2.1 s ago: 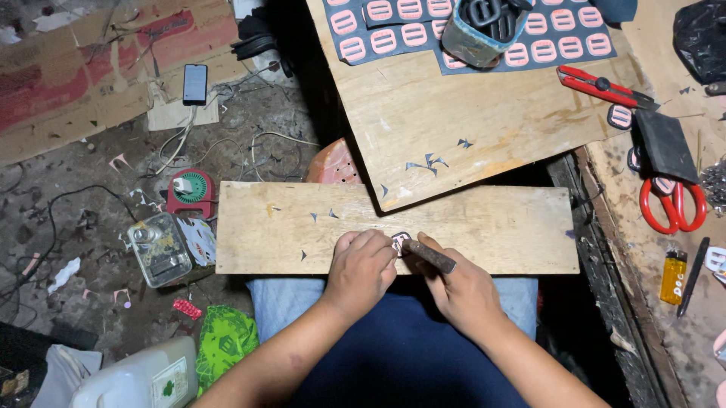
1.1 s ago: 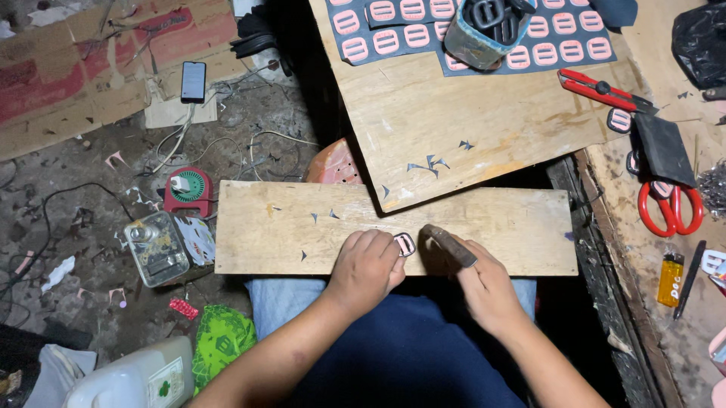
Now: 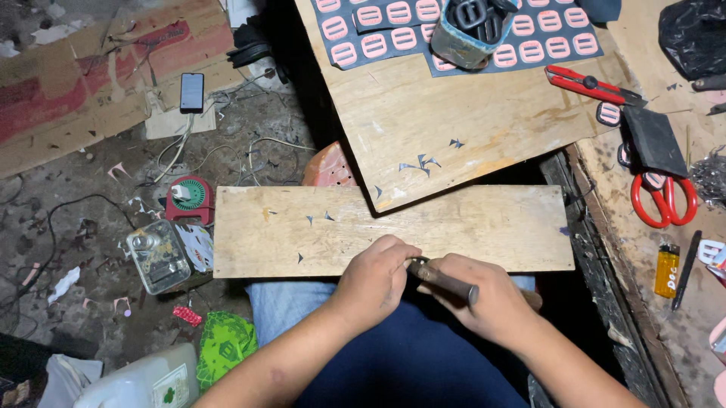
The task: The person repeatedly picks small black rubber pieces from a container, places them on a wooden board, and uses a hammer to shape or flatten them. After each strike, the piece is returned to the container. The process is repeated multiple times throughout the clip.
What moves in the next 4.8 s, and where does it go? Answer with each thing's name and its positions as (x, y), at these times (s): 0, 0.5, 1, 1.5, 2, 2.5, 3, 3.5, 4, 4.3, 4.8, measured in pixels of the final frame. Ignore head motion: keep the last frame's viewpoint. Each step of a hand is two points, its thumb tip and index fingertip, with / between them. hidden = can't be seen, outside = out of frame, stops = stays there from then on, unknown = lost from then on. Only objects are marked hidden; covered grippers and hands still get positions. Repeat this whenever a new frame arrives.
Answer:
hammer with wooden handle: (449, 284) (457, 249) (426, 257) (441, 239) (434, 251) (436, 270) (455, 246) (445, 246) (453, 251) stops
black and pink buckle: (414, 263) (401, 250) (394, 244) (396, 246) (398, 247) (399, 247) (401, 244) (398, 238) (411, 260) (414, 252) (410, 251)
left hand: (399, 268)/(415, 256) (389, 270)/(396, 260) (389, 270)/(393, 257) (394, 266)/(393, 261) (394, 266)/(394, 259) (388, 273)/(392, 257) (400, 262)/(398, 247) (385, 234)/(392, 243) (403, 253)/(408, 242) (401, 251)/(405, 236) (393, 256)/(402, 240)
right hand: (426, 294)/(427, 276) (447, 270)/(453, 253) (415, 266)/(411, 234) (428, 249)/(423, 217) (419, 259)/(417, 230) (421, 278)/(420, 246) (447, 255)/(450, 223) (425, 255)/(426, 226) (426, 258)/(419, 245) (427, 255)/(420, 238) (445, 246)/(440, 231)

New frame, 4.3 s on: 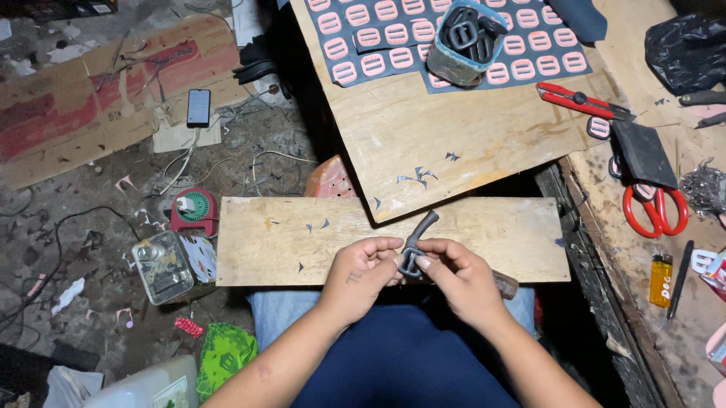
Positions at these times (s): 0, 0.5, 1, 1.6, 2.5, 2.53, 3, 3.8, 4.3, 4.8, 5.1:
hammer with wooden handle: (447, 258) (447, 258) (447, 258) (447, 258) (447, 258) (447, 258) (447, 258) (443, 259) (463, 268) (441, 296) (445, 294)
black and pink buckle: (412, 262) (408, 260) (445, 169) hidden hidden hidden hidden hidden hidden hidden hidden
black and pink buckle: (598, 128) (598, 128) (598, 128) (598, 128) (567, 140) (568, 140) (428, 251) (400, 257) (392, 243) (406, 260) (407, 267)
left hand: (399, 260)/(402, 246) (391, 265)/(400, 250) (385, 263)/(385, 250) (385, 264)/(384, 247) (385, 263)/(384, 246) (385, 263)/(384, 246) (408, 256)/(420, 249) (389, 251)/(395, 242) (386, 246)/(384, 236) (396, 266)/(400, 258) (390, 265)/(396, 262)
right hand: (424, 265)/(417, 248) (442, 255)/(437, 241) (464, 166)/(461, 160) (510, 111)/(514, 103) (554, 140)/(574, 131) (554, 140)/(574, 131) (444, 260)/(436, 247) (439, 270)/(446, 246) (446, 284)/(446, 258) (423, 297)/(419, 273) (416, 295)/(425, 280)

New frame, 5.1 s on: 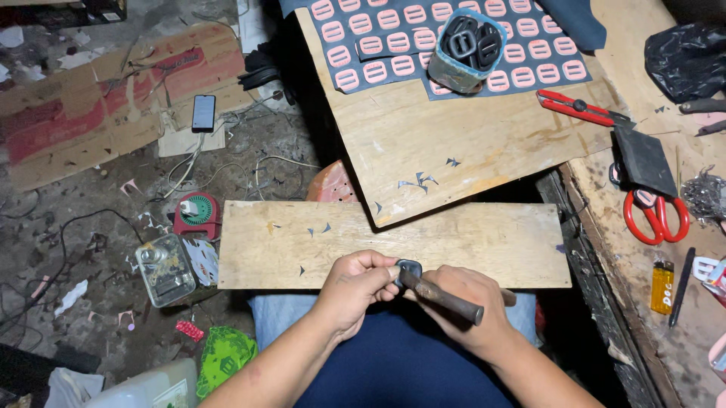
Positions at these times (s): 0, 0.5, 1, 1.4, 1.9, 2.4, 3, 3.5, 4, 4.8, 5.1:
hammer with wooden handle: (445, 299) (456, 279) (461, 282) (456, 305) (446, 313) (455, 310) (434, 262) (432, 263) (431, 275) (428, 257) (454, 259)
black and pink buckle: (407, 272) (403, 258) (418, 284) (403, 264) (414, 272) (399, 256) (400, 259) (399, 258) (399, 256) (399, 259) (403, 254)
left hand: (391, 269)/(397, 266) (391, 262)/(397, 247) (409, 279)/(412, 273) (393, 265)/(394, 259) (402, 276)/(402, 272) (394, 263)/(392, 260) (391, 273)/(395, 251) (391, 271)/(393, 253) (390, 273)/(391, 269) (392, 273)/(391, 269) (401, 270)/(400, 256)
right hand: (416, 300)/(425, 285) (425, 276)/(433, 260) (430, 280)/(437, 274) (417, 302)/(426, 289) (409, 307)/(427, 302) (417, 303)/(441, 300) (426, 276)/(425, 247) (428, 281)/(422, 251) (425, 289)/(419, 253) (417, 268)/(414, 249) (460, 271)/(456, 251)

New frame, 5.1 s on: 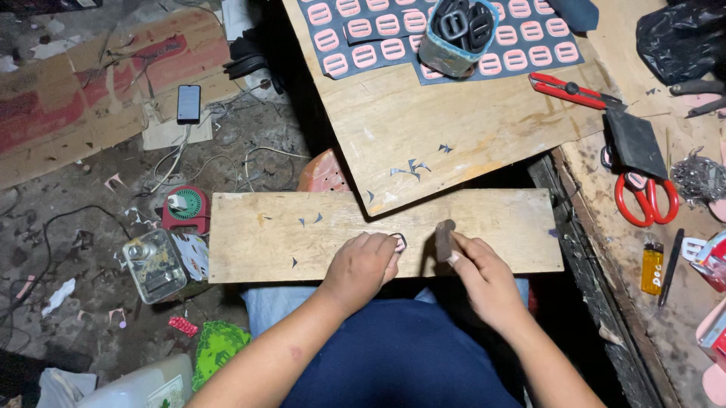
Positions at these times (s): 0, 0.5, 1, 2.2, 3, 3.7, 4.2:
hammer with wooden handle: (448, 246) (448, 279) (449, 276) (432, 291) (443, 278) (439, 285) (431, 295)
black and pink buckle: (397, 243) (396, 238) (407, 257) (400, 263) (396, 263) (387, 259) (393, 267)
left hand: (395, 259)/(394, 245) (385, 240)/(386, 228) (394, 261)/(402, 251) (391, 270)/(399, 252) (388, 267)/(397, 258) (387, 263)/(390, 251) (393, 270)/(401, 264)
right hand: (454, 258)/(450, 238) (428, 284)/(431, 264) (425, 287)/(421, 271) (412, 299)/(413, 282) (419, 286)/(422, 276) (413, 292)/(419, 283) (411, 293)/(411, 278)

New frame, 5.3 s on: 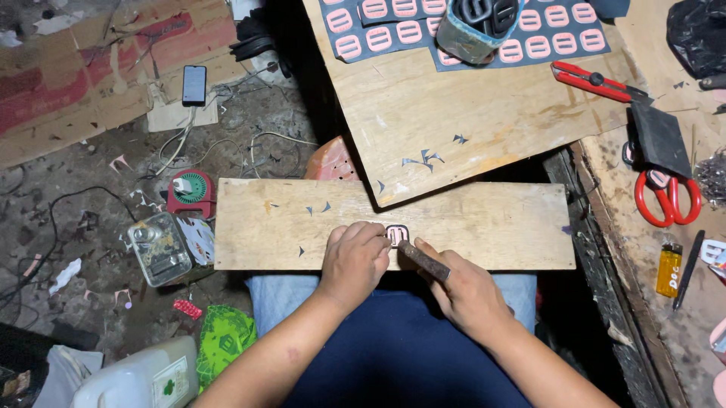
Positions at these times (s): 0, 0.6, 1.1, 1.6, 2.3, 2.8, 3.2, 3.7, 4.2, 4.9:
hammer with wooden handle: (428, 263) (423, 254) (426, 257) (427, 244) (420, 229) (453, 240) (463, 250) (460, 250) (465, 254) (465, 254)
black and pink buckle: (397, 236) (396, 235) (396, 236) (394, 233) (395, 235) (398, 234) (399, 224) (405, 225) (414, 243) (436, 196)
left hand: (385, 253)/(388, 245) (384, 252)/(386, 244) (384, 253)/(387, 245) (389, 251)/(387, 242) (390, 250)/(390, 243) (395, 251)/(392, 242) (388, 224)/(394, 217) (390, 229)/(395, 222) (403, 243)/(409, 230) (395, 244)/(391, 241)
right hand: (430, 279)/(416, 239) (420, 270)/(410, 232) (420, 272)/(415, 238) (413, 254)/(414, 223) (412, 244)/(410, 218) (445, 251)/(450, 215) (443, 255)/(448, 228) (442, 253)/(445, 226) (431, 243)/(425, 236) (453, 196)/(447, 191)

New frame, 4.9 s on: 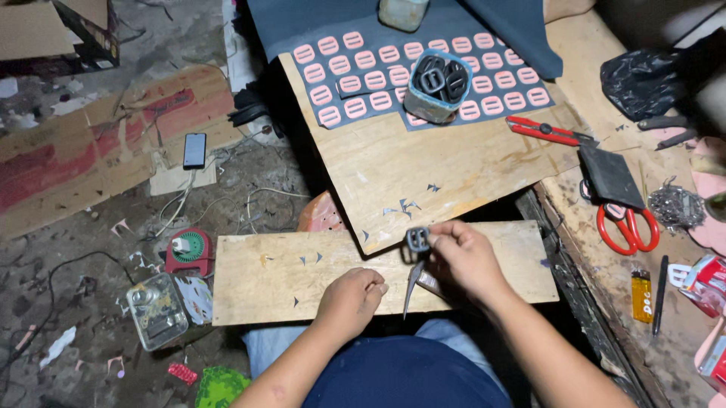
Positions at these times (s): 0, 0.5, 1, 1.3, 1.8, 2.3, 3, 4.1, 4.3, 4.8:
black and pink buckle: (419, 240) (457, 78) hidden hidden hidden hidden hidden hidden hidden hidden
black and pink buckle: hidden hidden hidden hidden hidden (595, 180) (596, 180) (391, 274) (383, 269) (392, 271)
black wallet: (611, 177) (611, 177) (611, 177) (611, 177) (611, 177) (703, 159) (685, 184) stops
left hand: (383, 288)/(380, 286) (389, 293)/(377, 283) (388, 293)/(375, 284) (386, 291)/(373, 282) (384, 290)/(370, 283) (385, 291)/(371, 283) (385, 291)/(371, 283) (394, 273)/(388, 259) (381, 274)/(384, 260) (385, 271)/(387, 264)
right hand: (433, 239)/(428, 234) (470, 64)/(463, 64) (494, 183)/(494, 178) (499, 191)/(499, 180) (557, 195)/(578, 178) (720, 174)/outside (582, 183)/(605, 173) (438, 304)/(443, 277) (438, 301)/(443, 277) (435, 309)/(432, 293)

